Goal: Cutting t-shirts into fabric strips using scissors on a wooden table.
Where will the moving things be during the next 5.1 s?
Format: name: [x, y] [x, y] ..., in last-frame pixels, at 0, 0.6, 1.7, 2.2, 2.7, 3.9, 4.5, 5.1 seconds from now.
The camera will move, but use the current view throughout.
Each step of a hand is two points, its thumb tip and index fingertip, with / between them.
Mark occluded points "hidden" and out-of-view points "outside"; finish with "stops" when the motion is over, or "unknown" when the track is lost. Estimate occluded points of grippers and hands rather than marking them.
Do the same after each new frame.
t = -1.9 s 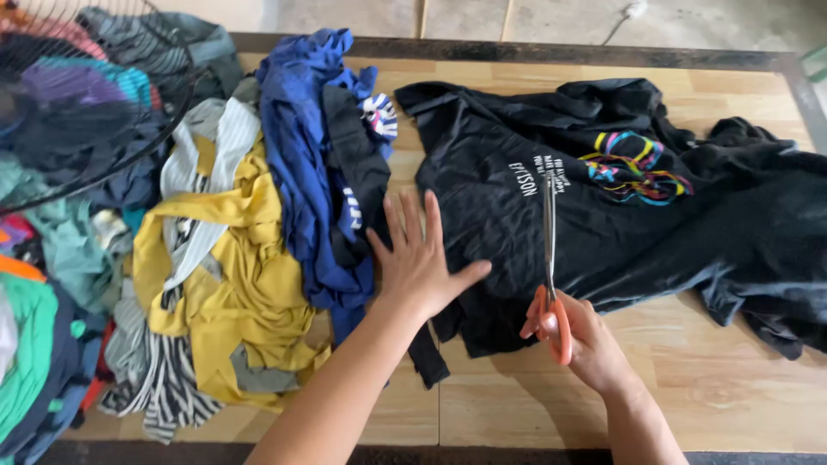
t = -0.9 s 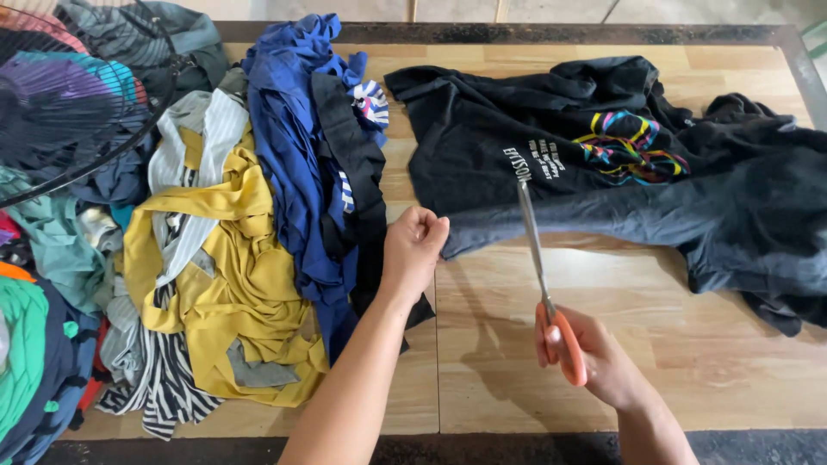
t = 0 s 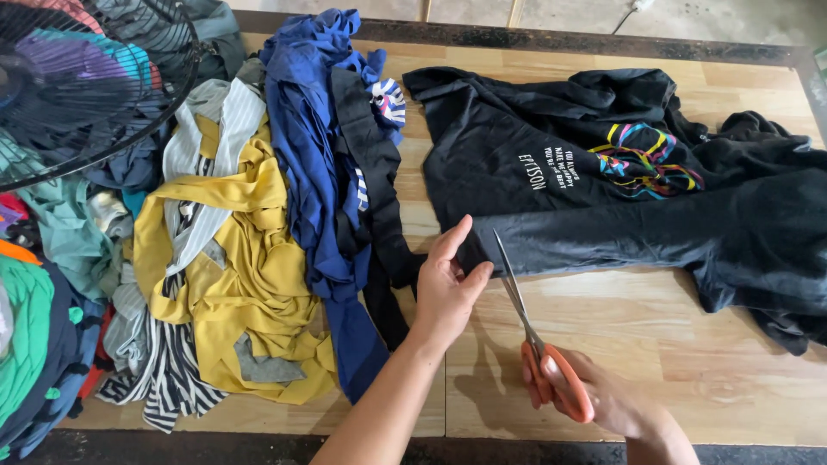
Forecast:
orange-handled scissors: [532, 336] [529, 342] [533, 344] [530, 346] [534, 343] [534, 356] [525, 344] [521, 339]
left hand: [490, 267]/[469, 218] [495, 279]/[470, 225] [510, 294]/[487, 231] [511, 296]/[487, 232] [511, 297]/[489, 231] [469, 234]/[478, 238] [486, 290]/[472, 246] [485, 296]/[465, 246]
right hand: [540, 360]/[528, 382] [532, 365]/[530, 392] [537, 375]/[526, 390] [528, 374]/[520, 388] [541, 368]/[526, 393] [538, 378]/[538, 404] [534, 361]/[510, 379] [526, 357]/[515, 387]

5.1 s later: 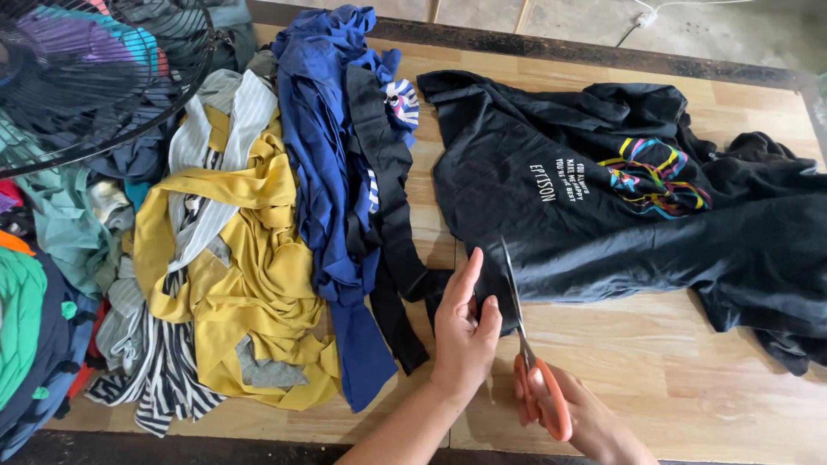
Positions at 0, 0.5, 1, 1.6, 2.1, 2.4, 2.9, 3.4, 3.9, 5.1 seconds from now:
orange-handled scissors: [526, 346] [532, 341] [532, 344] [526, 333] [527, 315] [524, 309] [517, 303] [520, 292] [516, 293] [530, 317]
black printed t-shirt: [631, 209] [628, 211] [631, 210] [627, 210] [627, 209] [628, 213] [624, 212] [621, 214] [614, 214] [624, 221]
left hand: [494, 301]/[477, 251] [481, 257]/[428, 223] [494, 268]/[496, 249] [488, 274]/[485, 240] [486, 280]/[485, 240] [494, 269]/[489, 264] [487, 276]/[493, 263] [484, 287]/[495, 278] [473, 284]/[477, 243] [469, 270]/[468, 240]
right hand: [531, 365]/[518, 394] [537, 359]/[526, 391] [540, 360]/[519, 381] [530, 355]/[522, 382] [531, 333]/[525, 365] [534, 327]/[520, 358] [526, 324]/[516, 345] [532, 307]/[517, 341] [527, 312]/[520, 343] [544, 323]/[537, 369]

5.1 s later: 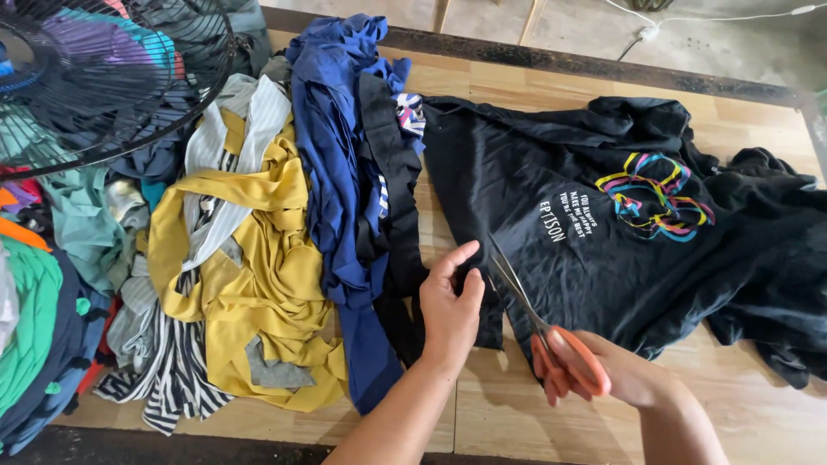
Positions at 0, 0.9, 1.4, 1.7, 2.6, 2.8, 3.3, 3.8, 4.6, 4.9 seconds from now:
orange-handled scissors: [538, 323] [509, 283] [505, 266] [513, 268] [511, 267] [508, 268] [501, 263] [497, 262] [540, 264] [588, 188]
black printed t-shirt: [633, 230] [627, 233] [627, 237] [623, 235] [624, 232] [622, 232] [622, 232] [620, 233] [612, 234] [622, 238]
black fabric strip: [481, 304] [482, 274] [477, 273] [474, 266] [473, 250] [472, 251] [468, 247] [465, 245] [457, 256] [474, 273]
left hand: [477, 275]/[476, 246] [484, 275]/[481, 257] [485, 274]/[484, 267] [462, 230]/[460, 225] [464, 219]/[458, 240] [463, 224]/[452, 239] [462, 242]/[471, 225] [460, 245]/[471, 226] [438, 236]/[433, 203] [467, 244]/[461, 226]
right hand: [552, 329]/[544, 375] [516, 293]/[508, 330] [513, 279]/[507, 316] [533, 273]/[521, 318] [522, 276]/[510, 310] [517, 280]/[508, 312] [505, 275]/[494, 307] [500, 275]/[499, 308] [563, 295]/[542, 308] [564, 210]/[564, 208]

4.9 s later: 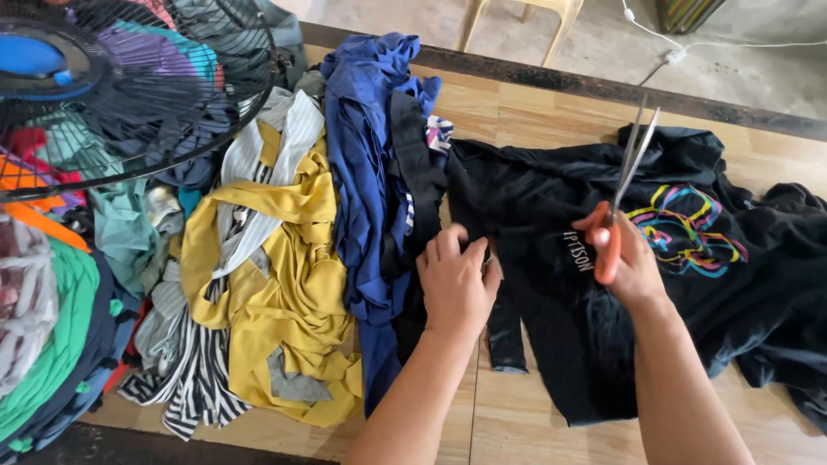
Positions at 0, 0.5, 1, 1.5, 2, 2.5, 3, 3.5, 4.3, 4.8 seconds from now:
orange-handled scissors: [615, 207] [637, 271] [632, 217] [559, 321] [555, 376] [521, 313] [520, 310] [517, 291] [536, 296] [533, 288]
black printed t-shirt: [653, 261] [662, 292] [678, 288] [677, 294] [677, 294] [673, 296] [672, 298] [668, 296] [665, 287] [664, 288]
black fabric strip: [498, 291] [496, 365] [498, 361] [498, 361] [499, 357] [494, 364] [498, 360] [494, 326] [485, 315] [487, 313]
left hand: [490, 260]/[485, 242] [510, 328]/[501, 318] [539, 280]/[518, 204] [510, 254]/[514, 234] [491, 308]/[496, 298] [496, 320]/[507, 311] [492, 331]/[512, 317] [514, 312]/[503, 294] [480, 217]/[471, 208] [498, 247]/[495, 239]
right hand: [590, 228]/[589, 226] [633, 292]/[618, 303] [594, 248]/[589, 228] [560, 326]/[552, 362] [561, 387]/[566, 433] [527, 323]/[526, 373] [522, 321]/[527, 365] [522, 300]/[520, 346] [549, 307]/[538, 347] [546, 305]/[527, 337]

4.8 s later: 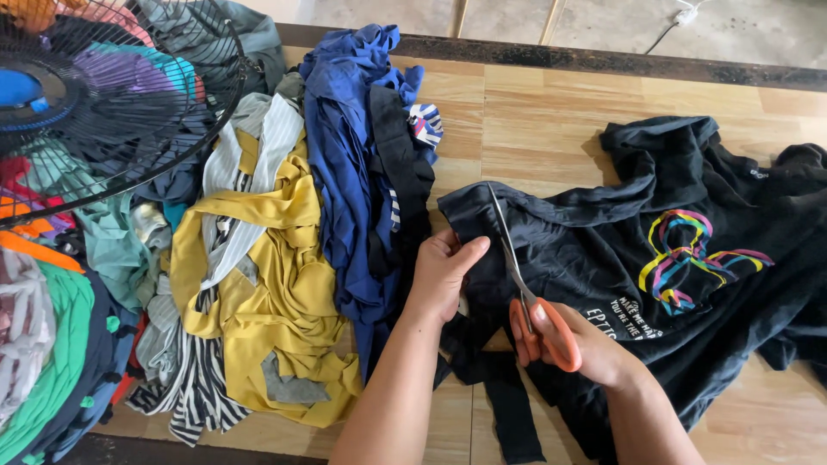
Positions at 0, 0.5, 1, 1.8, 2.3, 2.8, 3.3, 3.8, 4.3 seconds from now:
orange-handled scissors: [521, 284] [519, 290] [513, 291] [516, 294] [512, 299] [509, 300] [511, 301] [518, 291] [533, 283]
black fabric strip: [476, 313] [476, 314] [476, 314] [482, 317] [482, 321] [481, 324] [481, 324] [482, 327] [484, 337]
left hand: [483, 243]/[482, 236] [483, 244]/[485, 234] [472, 217]/[476, 214] [472, 232]/[478, 225] [463, 231]/[477, 242] [453, 231]/[460, 267] [443, 227]/[470, 216] [461, 232]/[507, 237] [486, 245]/[527, 266]
right hand: [533, 302]/[518, 334] [522, 307]/[516, 336] [514, 312]/[511, 333] [517, 315]/[524, 344] [515, 323]/[511, 343] [513, 324]/[510, 346] [513, 324]/[518, 350] [534, 323]/[505, 338] [546, 314]/[513, 332]

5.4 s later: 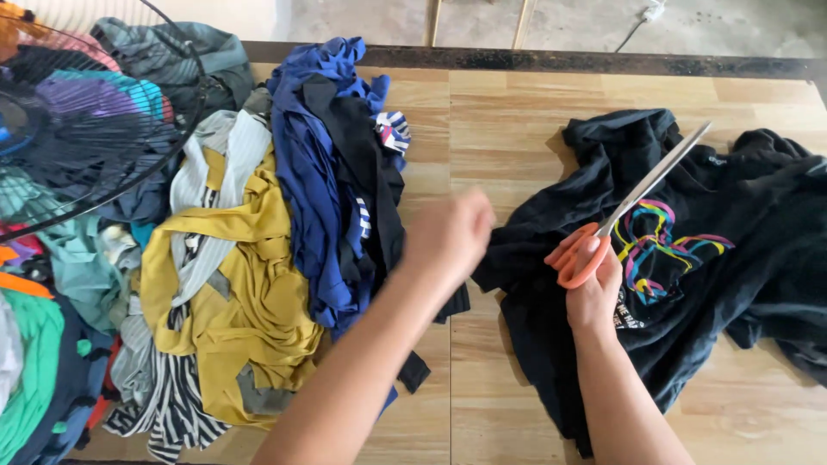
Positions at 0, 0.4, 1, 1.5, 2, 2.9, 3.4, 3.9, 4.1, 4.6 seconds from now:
orange-handled scissors: [610, 223] [687, 253] [612, 280] [596, 294] [563, 364] [540, 385] [544, 391] [548, 397] [545, 380] [543, 373]
black printed t-shirt: [656, 261] [652, 253] [657, 222] [656, 228] [653, 227] [646, 226] [648, 225] [646, 224] [645, 227] [649, 230]
left hand: [489, 214]/[482, 204] [489, 151]/[480, 122] [541, 214]/[514, 162] [488, 329]/[478, 307] [488, 333]/[490, 326] [493, 346]/[497, 337] [502, 347]/[503, 343] [506, 346]/[503, 344] [510, 358]/[507, 356] [512, 375]/[512, 362]
right hand: [596, 234]/[569, 242] [681, 275]/[643, 297] [600, 308]/[578, 319] [584, 316]/[570, 331] [564, 383]/[557, 410] [542, 401]/[547, 444] [546, 410]/[538, 439] [547, 408]/[547, 448] [550, 393]/[545, 433] [549, 386]/[546, 431]

